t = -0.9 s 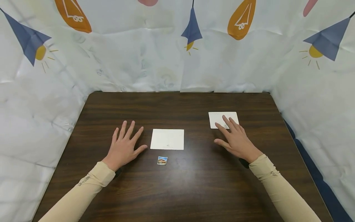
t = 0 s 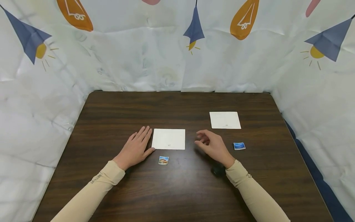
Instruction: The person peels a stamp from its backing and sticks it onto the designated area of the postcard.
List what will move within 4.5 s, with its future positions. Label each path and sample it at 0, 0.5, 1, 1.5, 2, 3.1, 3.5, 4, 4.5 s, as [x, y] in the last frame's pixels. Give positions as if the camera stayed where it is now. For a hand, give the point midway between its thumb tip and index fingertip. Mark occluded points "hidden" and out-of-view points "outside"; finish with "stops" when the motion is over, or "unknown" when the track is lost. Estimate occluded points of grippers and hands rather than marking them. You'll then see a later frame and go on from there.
orange and blue landscape stamp: [164, 160] [164, 160] [164, 160] [164, 160] [164, 160] [165, 159] [168, 157] [171, 152] [177, 148]
right hand: [191, 140] [177, 148] [164, 157] [162, 159] [161, 160] [163, 159] [165, 156] [168, 151] [174, 147]

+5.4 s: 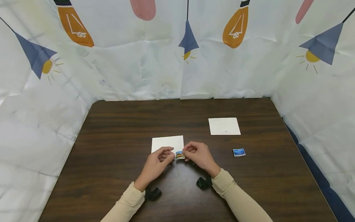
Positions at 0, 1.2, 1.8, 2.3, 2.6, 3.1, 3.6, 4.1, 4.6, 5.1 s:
right hand: [177, 153] [178, 158] [178, 156] [177, 159] [177, 159] [177, 161] [176, 162] [176, 159] [177, 156] [177, 155]

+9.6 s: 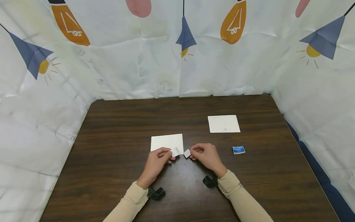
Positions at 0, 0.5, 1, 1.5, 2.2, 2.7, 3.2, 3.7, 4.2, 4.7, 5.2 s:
orange and blue landscape stamp: [175, 152] [175, 152] [175, 152] [175, 151] [176, 152] [178, 152] [180, 153] [180, 154] [180, 153] [182, 149] [181, 143]
small white backing paper: [187, 154] [188, 159] [190, 162] stops
right hand: [184, 153] [185, 158] [187, 161] [190, 159] [188, 155] [186, 155] [181, 155] [179, 157] [179, 154] [179, 150] [178, 143]

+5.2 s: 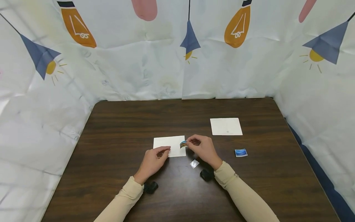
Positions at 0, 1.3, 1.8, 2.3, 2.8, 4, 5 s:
orange and blue landscape stamp: [184, 144] [181, 138] [179, 139] stops
left hand: [164, 151] [157, 147] [156, 149] unknown
right hand: [181, 144] [179, 137] [177, 138] [177, 139] [176, 139] [176, 139] [177, 135]

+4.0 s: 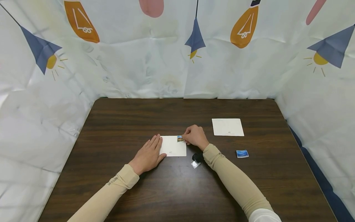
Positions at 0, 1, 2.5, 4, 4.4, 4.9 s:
right hand: [178, 139] [179, 135] [172, 148] unknown

